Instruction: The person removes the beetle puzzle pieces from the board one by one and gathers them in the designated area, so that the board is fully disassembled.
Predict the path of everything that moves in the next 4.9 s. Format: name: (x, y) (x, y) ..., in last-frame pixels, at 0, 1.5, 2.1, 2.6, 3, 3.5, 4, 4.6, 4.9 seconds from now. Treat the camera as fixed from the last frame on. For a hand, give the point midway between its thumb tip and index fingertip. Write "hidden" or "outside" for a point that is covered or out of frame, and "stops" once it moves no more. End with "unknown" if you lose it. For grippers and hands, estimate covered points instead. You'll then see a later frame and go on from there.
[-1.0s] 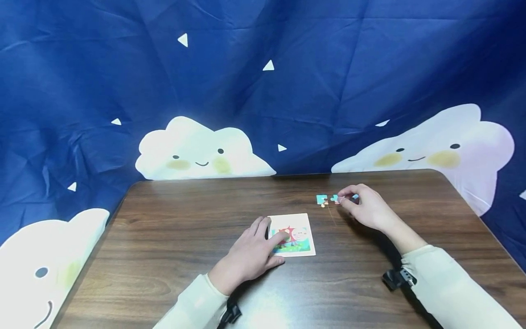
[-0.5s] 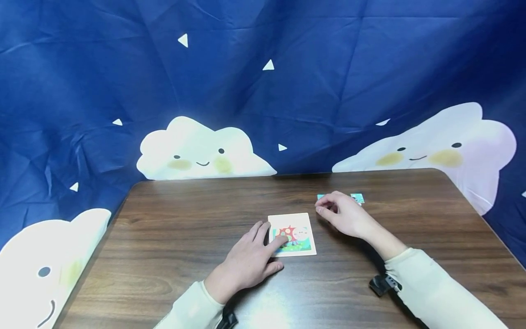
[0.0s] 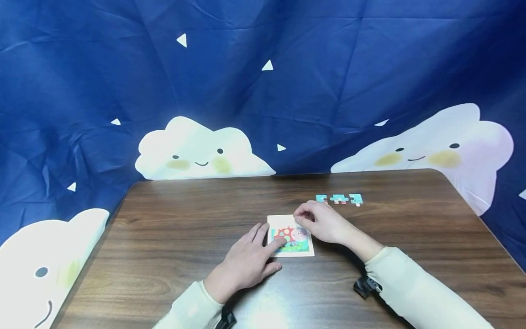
right hand: (302, 218) (287, 229) stops

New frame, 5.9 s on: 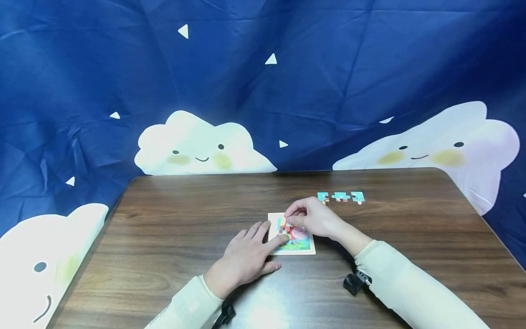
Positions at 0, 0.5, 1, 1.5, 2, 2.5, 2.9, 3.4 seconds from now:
blue and red puzzle piece: (285, 225) (299, 219) (311, 218) (321, 217) (325, 215) stops
right hand: (294, 219) (307, 215) (319, 214) (329, 212) (334, 210) (334, 216) stops

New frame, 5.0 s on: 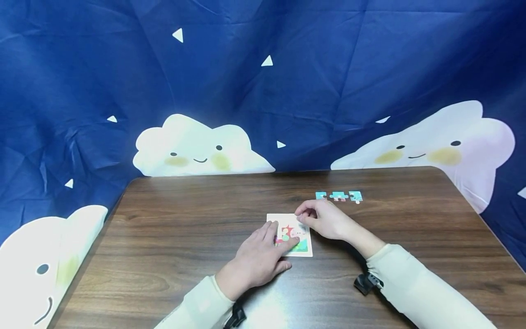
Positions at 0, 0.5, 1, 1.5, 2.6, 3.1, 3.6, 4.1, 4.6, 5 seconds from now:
red spotted puzzle piece: (288, 232) (288, 232) (288, 233) (288, 233) (289, 232) (286, 231) (295, 226) (308, 219) (320, 218) (333, 215)
right hand: (305, 217) (294, 225) (294, 226) (294, 224) (295, 225) (291, 221) (300, 216) (313, 209) (323, 208) (338, 205)

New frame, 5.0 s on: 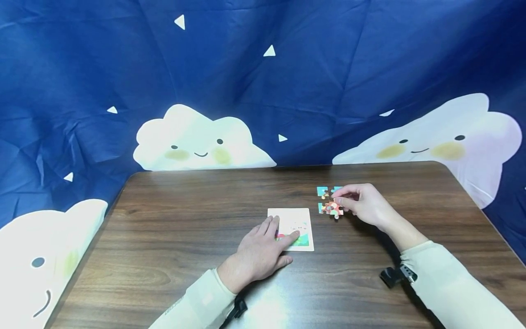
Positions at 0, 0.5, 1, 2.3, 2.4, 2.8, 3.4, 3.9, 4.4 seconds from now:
right hand: (340, 199) (347, 199) (350, 202) (349, 206) (345, 208) (320, 218) (304, 222) stops

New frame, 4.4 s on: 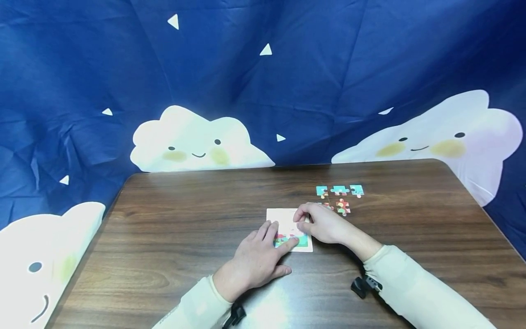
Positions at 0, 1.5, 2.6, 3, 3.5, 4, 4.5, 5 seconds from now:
pale pink puzzle piece: (298, 228) (299, 229) (321, 226) (332, 222) (344, 216) (357, 211) (364, 209) (361, 209)
right hand: (303, 223) (305, 225) (326, 220) (337, 217) (348, 212) (360, 207) (366, 204) (366, 202)

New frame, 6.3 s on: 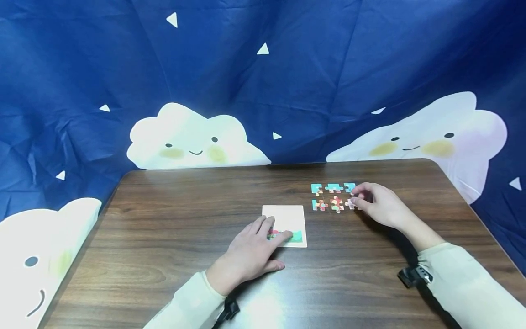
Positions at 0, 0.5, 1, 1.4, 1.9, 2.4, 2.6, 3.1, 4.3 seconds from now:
green and pink puzzle piece: (273, 234) (273, 234) (273, 234) (272, 235) (272, 234) (271, 234) (271, 235) (274, 230) (312, 223)
left hand: (293, 248) (284, 255) stops
right hand: (356, 197) (318, 208) (284, 223) (279, 226) (279, 226) (278, 229) (279, 229) (280, 222) (318, 217)

